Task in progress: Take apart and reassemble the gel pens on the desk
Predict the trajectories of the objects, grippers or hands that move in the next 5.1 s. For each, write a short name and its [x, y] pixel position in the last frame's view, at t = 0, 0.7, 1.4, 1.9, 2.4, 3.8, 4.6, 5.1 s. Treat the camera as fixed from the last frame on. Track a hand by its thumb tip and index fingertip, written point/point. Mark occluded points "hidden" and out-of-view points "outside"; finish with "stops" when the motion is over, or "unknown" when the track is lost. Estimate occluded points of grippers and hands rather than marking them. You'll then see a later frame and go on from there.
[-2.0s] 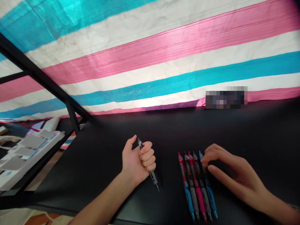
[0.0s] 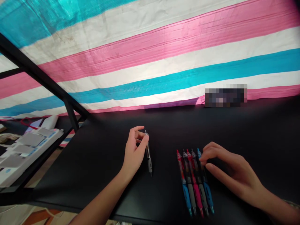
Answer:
black gel pen with grey grip: [148, 153] [151, 146] stops
red gel pen with blue grip: [184, 183] [184, 183] [184, 183] [184, 183] [184, 181] [184, 161] [181, 169] [181, 167]
left hand: [149, 136]/[145, 129] [140, 138]/[141, 130] [162, 176]/[182, 155] [178, 182]/[163, 176] [181, 174]/[188, 175] [164, 161]/[170, 159] [160, 167]/[165, 167] [160, 167]/[166, 168]
right hand: [205, 163]/[203, 167] [207, 164]/[205, 167] [207, 161]/[205, 165] [207, 161]/[205, 164] [207, 162]/[204, 164] [207, 157]/[216, 172] [211, 162]/[223, 184] [213, 163]/[211, 175]

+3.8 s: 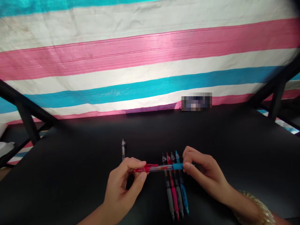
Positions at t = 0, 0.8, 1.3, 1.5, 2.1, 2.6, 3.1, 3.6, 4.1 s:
red gel pen with blue grip: [162, 167] [159, 177] [158, 175] [157, 175] [153, 175] [155, 175] [160, 182] [160, 184] [158, 183]
left hand: [141, 171]/[147, 168] [136, 178]/[141, 178] [135, 179]/[140, 180] [134, 179]/[140, 179] [124, 175]/[122, 178] [125, 175]/[125, 177] [133, 191]/[138, 188] [133, 190]/[139, 188] [132, 186]/[137, 184]
right hand: [181, 162]/[189, 175] [184, 166]/[195, 186] [185, 167]/[185, 179] [179, 164]/[185, 177] [204, 167]/[210, 170] [205, 171]/[209, 172] [189, 179]/[190, 180] [184, 178]/[181, 172] [187, 192]/[180, 179]

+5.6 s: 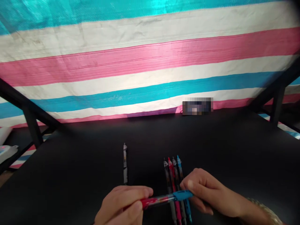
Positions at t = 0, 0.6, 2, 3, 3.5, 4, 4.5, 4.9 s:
red gel pen with blue grip: [162, 200] [138, 182] [127, 168] [129, 164] [129, 161] [129, 163] [128, 166] [128, 166]
black gel pen with grey grip: [170, 191] [170, 191] [170, 191] [170, 191] [170, 191] [170, 191] [167, 188] [167, 200]
right hand: [184, 180]/[206, 213] [189, 171]/[182, 195] [194, 144]/[193, 154] [185, 146]/[190, 153] [181, 142]/[181, 141] [178, 139]/[177, 134] stops

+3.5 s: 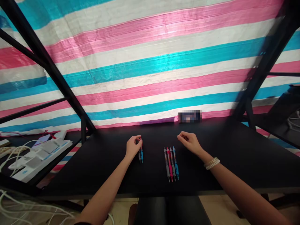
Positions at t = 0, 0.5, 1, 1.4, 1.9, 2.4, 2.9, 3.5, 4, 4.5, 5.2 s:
black gel pen with grey grip: [167, 164] [167, 164] [166, 163] [165, 170] [160, 159] [163, 167] [165, 164] [166, 172] [166, 166] stops
left hand: [142, 139]/[141, 136] [147, 145]/[149, 140] [159, 167]/[170, 167] [161, 166]/[168, 171] [154, 161]/[165, 157] [162, 165]/[163, 169] [163, 167]/[164, 164] [152, 166]/[152, 171] [152, 158]/[150, 164] [146, 160]/[144, 167] [146, 159]/[144, 165]
right hand: [176, 137]/[176, 138] [174, 136]/[174, 133] [174, 136]/[174, 133] [174, 135]/[174, 132] [168, 152]/[171, 157] [170, 161]/[170, 171] [174, 164]/[173, 165] [179, 161]/[184, 177] [180, 159]/[181, 170] stops

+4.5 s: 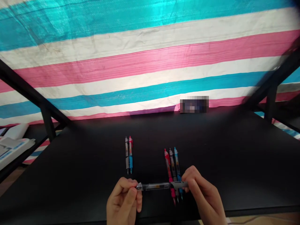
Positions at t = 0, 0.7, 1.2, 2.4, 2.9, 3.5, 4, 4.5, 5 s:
black gel pen with grey grip: [162, 186] [163, 185] [163, 183] [163, 189] [162, 186] [161, 187] [161, 188] [162, 188] [160, 178]
left hand: [135, 183]/[132, 190] [135, 184]/[131, 189] [127, 183]/[126, 191] [132, 184]/[131, 193] [131, 185]/[130, 192] [131, 184]/[130, 191] [131, 186]/[133, 191] [133, 187]/[134, 193] [140, 177]/[134, 169]
right hand: [189, 178]/[187, 193] [187, 180]/[188, 194] [195, 182]/[193, 181] [185, 191]/[184, 194] [186, 189]/[182, 183] [183, 187]/[182, 186] [185, 186]/[184, 196] [188, 182]/[189, 199] [183, 183]/[182, 193]

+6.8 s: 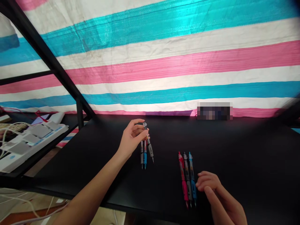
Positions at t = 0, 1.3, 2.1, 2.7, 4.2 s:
black gel pen with grey grip: [149, 142] [154, 153] [155, 145] [150, 149] [150, 149]
red gel pen with pink grip: [183, 179] [183, 179] [183, 179] [183, 179] [176, 184]
left hand: [150, 131]/[144, 123] [149, 145]/[156, 137] [149, 160]/[158, 161] [157, 170]/[162, 165] [154, 182]/[156, 178]
right hand: [204, 188]/[199, 195] [207, 186]/[202, 194] [218, 185]/[211, 194] [218, 184]/[211, 194] [203, 182]/[202, 201]

